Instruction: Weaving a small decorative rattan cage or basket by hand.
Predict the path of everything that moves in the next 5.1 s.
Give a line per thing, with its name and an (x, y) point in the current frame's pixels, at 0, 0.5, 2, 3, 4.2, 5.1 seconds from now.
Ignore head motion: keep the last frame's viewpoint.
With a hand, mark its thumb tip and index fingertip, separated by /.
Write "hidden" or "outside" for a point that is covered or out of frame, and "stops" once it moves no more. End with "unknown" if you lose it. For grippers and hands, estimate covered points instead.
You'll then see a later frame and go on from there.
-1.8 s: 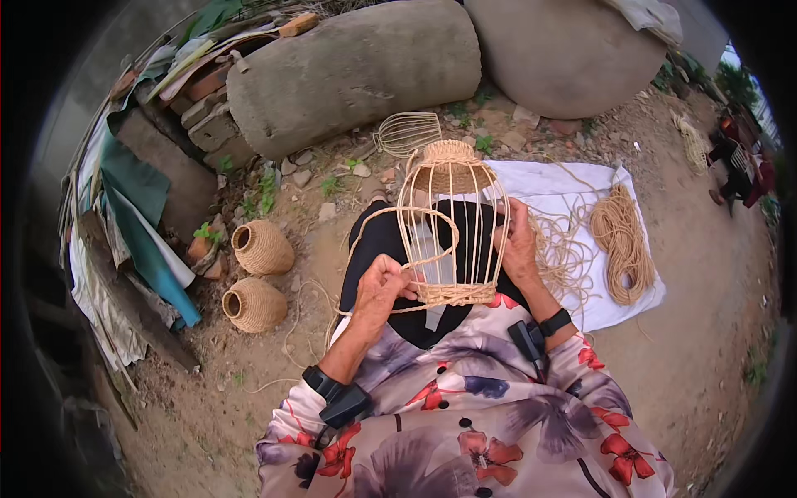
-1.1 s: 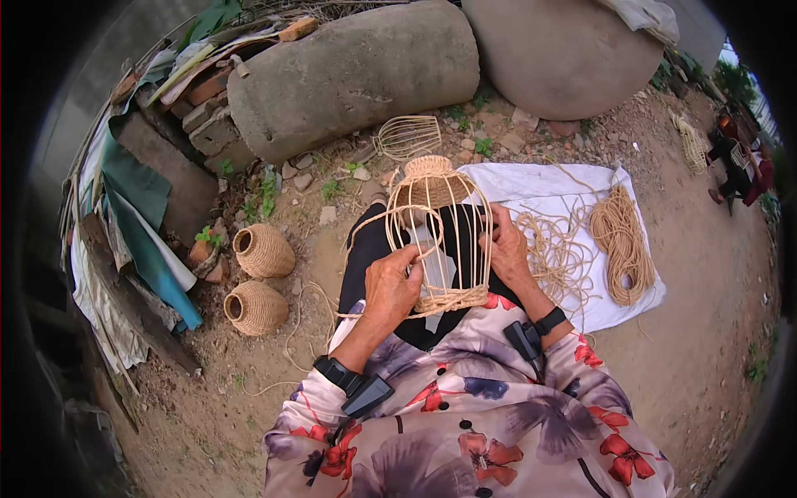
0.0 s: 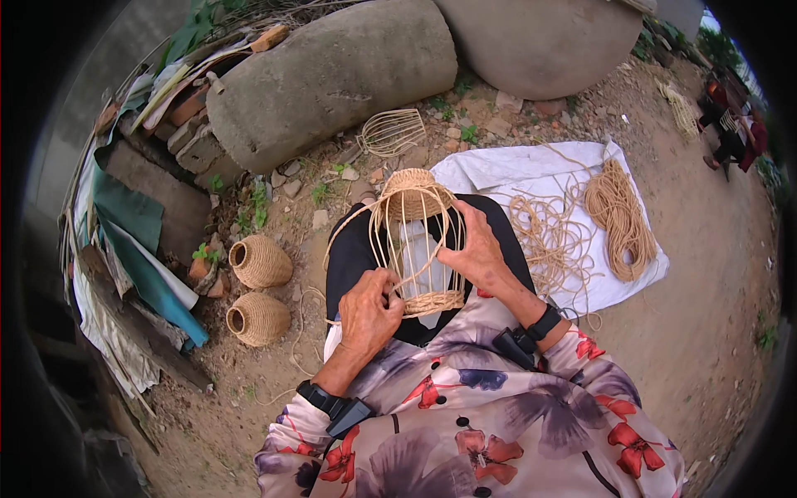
tan weaving cord: (401, 284) (371, 274) (368, 240) (402, 223) (334, 266) (301, 313)
left hand: (393, 298)/(394, 282) (354, 282)/(352, 275) (374, 272)/(371, 259) (410, 247)/(401, 235) (300, 291)/(296, 289) (239, 350)/(230, 348)
right hand: (439, 251)/(458, 202) (442, 252)/(457, 200) (460, 238)/(463, 197) stops

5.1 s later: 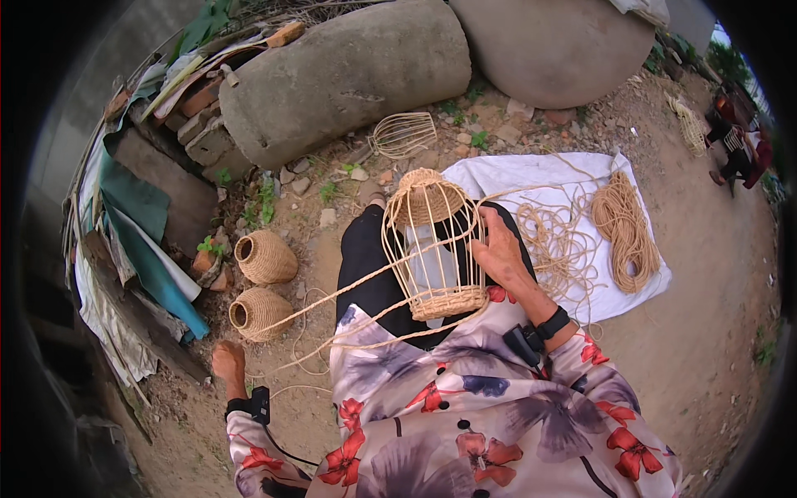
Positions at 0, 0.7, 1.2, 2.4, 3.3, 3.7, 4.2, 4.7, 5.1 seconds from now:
tan weaving cord: (305, 309) (296, 323) (397, 298) (365, 298) (377, 239) (405, 268) (427, 266) (397, 249) (442, 251)
left hand: (240, 341)/(231, 338) (236, 330)/(232, 332) (397, 300)/(397, 281) (385, 290)/(396, 289) (417, 275)/(415, 259) (402, 286)/(404, 283) (419, 278)/(426, 283) (388, 270)/(395, 267) (427, 261)/(430, 250)
right hand: (475, 244)/(479, 213) (483, 237)/(492, 217) (483, 290)/(453, 280) (442, 239)/(450, 198) (457, 237)/(461, 199) (473, 282)/(455, 273) (476, 305)/(458, 295) (476, 262)/(477, 250) (472, 257)/(469, 245)

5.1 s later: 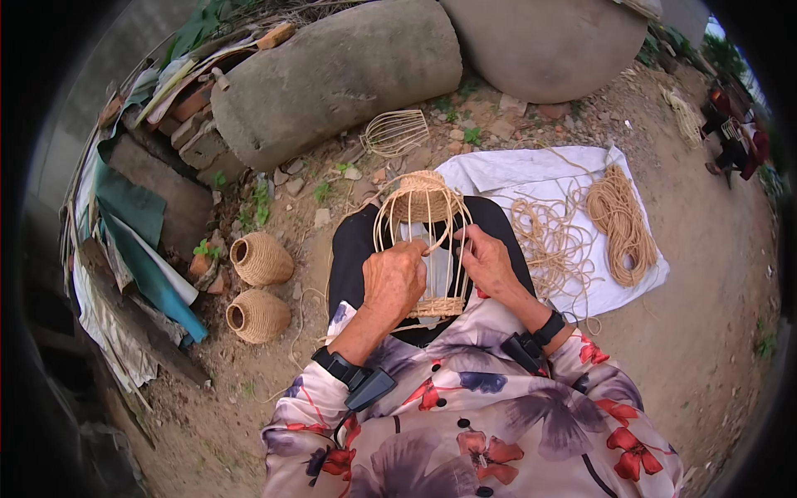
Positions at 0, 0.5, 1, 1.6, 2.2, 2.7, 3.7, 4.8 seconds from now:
tan weaving cord: (432, 248) (360, 286) (391, 234) (377, 265) (372, 225) (392, 218) (384, 287) (347, 274)
left hand: (418, 259)/(421, 248) (337, 310)/(333, 308) (395, 262)/(391, 258) (360, 281)/(361, 263) (384, 250)/(389, 250) (403, 251)/(404, 247) (372, 304)/(368, 291) (308, 288)/(303, 288)
right hand: (463, 253)/(460, 241) (469, 248)/(462, 239) (473, 245)/(476, 226) (460, 255)/(474, 208) (463, 254)/(475, 213) (465, 254)/(474, 219) (469, 235)/(474, 205) (464, 244)/(478, 203)

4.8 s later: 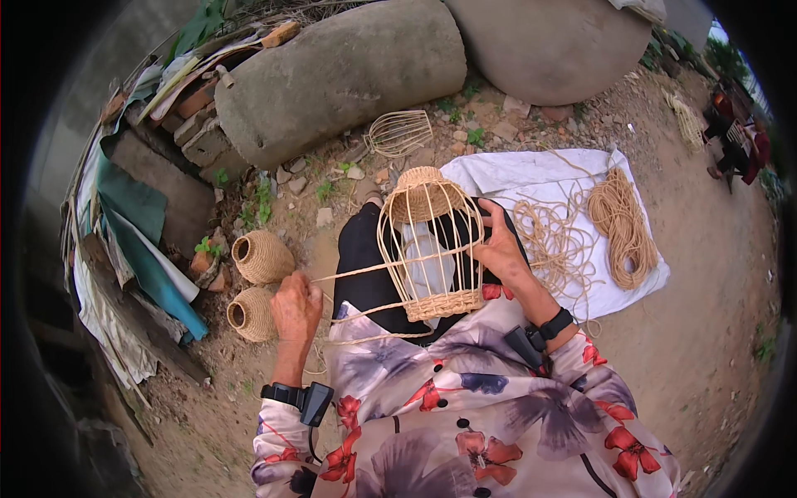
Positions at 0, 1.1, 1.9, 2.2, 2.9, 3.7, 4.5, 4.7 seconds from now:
tan weaving cord: (349, 274) (399, 279) (341, 310) (345, 299) (403, 213) (411, 229) (337, 268) (292, 311)
left hand: (310, 287)/(305, 287) (384, 288)/(384, 279) (443, 358)/(443, 354) (329, 268)/(333, 272) (412, 266)/(407, 252) (410, 271)/(408, 264) (296, 261)/(297, 252) (181, 322)/(175, 314)
right hand: (466, 246)/(480, 205) (468, 245)/(477, 206) (429, 233)/(433, 209) (439, 229)/(436, 217) (460, 230)/(456, 226) (470, 234)/(469, 224) (450, 243)/(470, 202) (442, 245)/(461, 202)

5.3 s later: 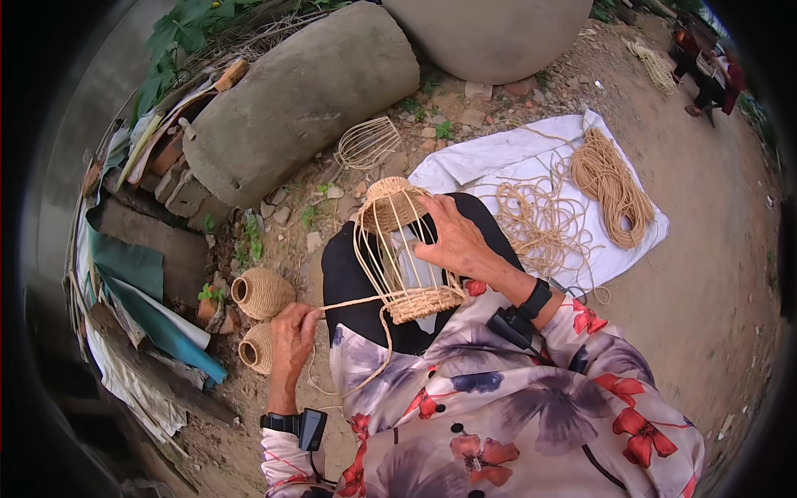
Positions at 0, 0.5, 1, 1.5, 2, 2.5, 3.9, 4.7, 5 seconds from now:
tan weaving cord: (347, 304) (321, 343) (369, 311) (394, 341) (358, 269) (378, 289) (365, 295) (377, 238) (372, 299)
left hand: (316, 312)/(311, 311) (265, 369)/(265, 374) (367, 309)/(360, 302) (383, 325)/(394, 322) (395, 272)/(393, 262) (380, 309)/(379, 308) (351, 315)/(351, 309) (384, 262)/(383, 252) (351, 314)/(349, 297)
right hand: (421, 247)/(425, 197) (420, 251)/(421, 202) (422, 241)/(426, 200) (424, 243)/(427, 204) (425, 246)/(428, 207) (433, 240)/(436, 205) (424, 247)/(424, 199) (434, 244)/(437, 202) (439, 237)/(443, 199)

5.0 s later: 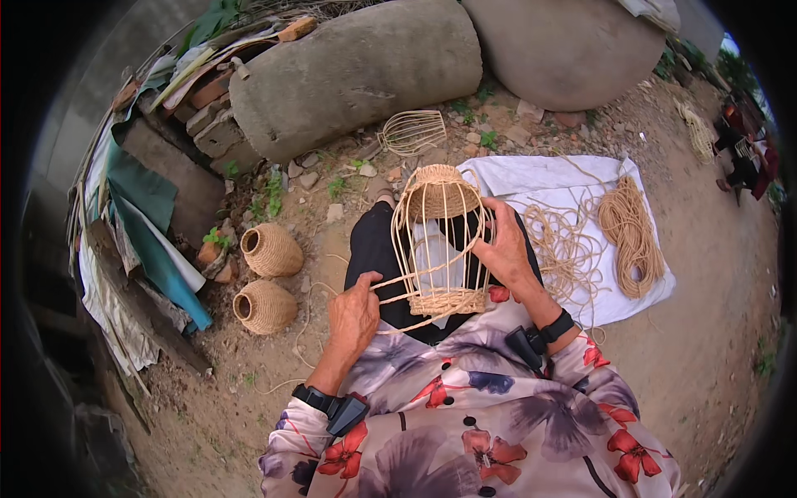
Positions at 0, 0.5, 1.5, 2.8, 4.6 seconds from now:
tan weaving cord: (392, 281) (318, 327) (376, 248) (420, 224) (401, 262)
left hand: (367, 291)/(370, 273) (252, 324)/(256, 327) (424, 266)/(425, 254) (420, 253)/(419, 247) (413, 241)/(413, 235)
right hand: (474, 238)/(486, 203) (485, 241)/(498, 201) (448, 237)/(456, 199) (471, 233)/(482, 205) (490, 241)/(496, 231)

